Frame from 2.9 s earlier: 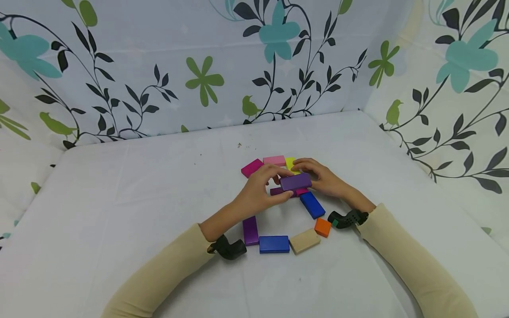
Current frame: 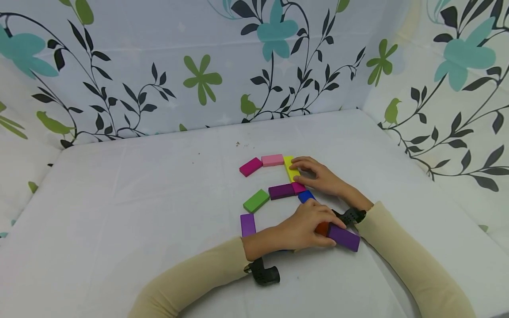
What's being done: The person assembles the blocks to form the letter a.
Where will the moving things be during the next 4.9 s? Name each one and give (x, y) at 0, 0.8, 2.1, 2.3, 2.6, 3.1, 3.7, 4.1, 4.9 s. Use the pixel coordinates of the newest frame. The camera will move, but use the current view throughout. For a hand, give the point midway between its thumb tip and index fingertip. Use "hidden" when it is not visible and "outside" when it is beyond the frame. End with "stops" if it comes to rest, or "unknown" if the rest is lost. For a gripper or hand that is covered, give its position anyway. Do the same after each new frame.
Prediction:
left hand: (335, 235) (334, 235) (326, 238) (317, 234) (308, 234) (304, 239) (313, 225) (318, 225) (323, 229)

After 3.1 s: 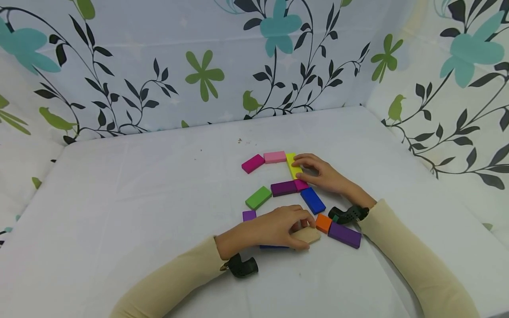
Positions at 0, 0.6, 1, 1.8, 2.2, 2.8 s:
left hand: (307, 237) (315, 222) (321, 222) (325, 227) (317, 222) unknown

